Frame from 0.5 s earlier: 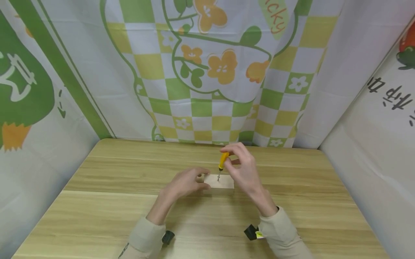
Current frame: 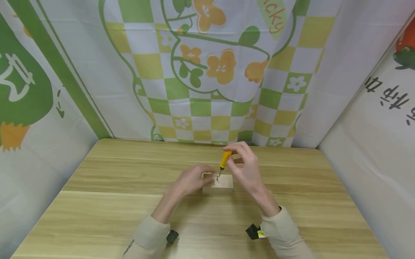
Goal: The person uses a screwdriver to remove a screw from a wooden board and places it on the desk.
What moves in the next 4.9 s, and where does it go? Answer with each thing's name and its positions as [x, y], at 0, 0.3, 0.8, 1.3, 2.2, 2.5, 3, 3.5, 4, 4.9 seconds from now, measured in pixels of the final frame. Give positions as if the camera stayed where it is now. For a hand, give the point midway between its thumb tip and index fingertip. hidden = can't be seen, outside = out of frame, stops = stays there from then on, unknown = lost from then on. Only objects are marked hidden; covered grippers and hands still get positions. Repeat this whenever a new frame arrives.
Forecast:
yellow-handled screwdriver: [223, 163] [227, 163] [231, 163] [235, 163] [242, 163] [243, 164] [247, 164] [251, 165] [252, 168] [252, 173]
small dark screw: [217, 179] [217, 179] hidden hidden hidden hidden hidden [205, 191] [201, 197] [201, 205]
left hand: [210, 174] [213, 176] [214, 176] [215, 176] [215, 176] [214, 174] [209, 176] [201, 185] [198, 191] [197, 197]
right hand: [219, 153] [224, 152] [228, 153] [232, 153] [239, 154] [240, 154] [243, 155] [247, 156] [247, 162] [247, 170]

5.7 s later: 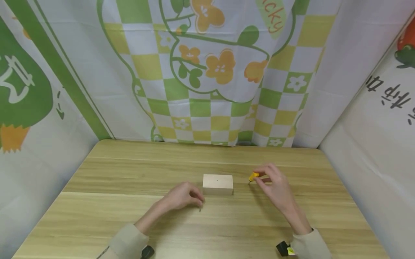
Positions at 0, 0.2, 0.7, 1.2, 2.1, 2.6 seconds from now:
yellow-handled screwdriver: [252, 178] [252, 178] [252, 178] [253, 182] [253, 189] [253, 193]
right hand: [247, 175] [247, 175] [246, 176] [248, 183] [247, 198] [247, 204]

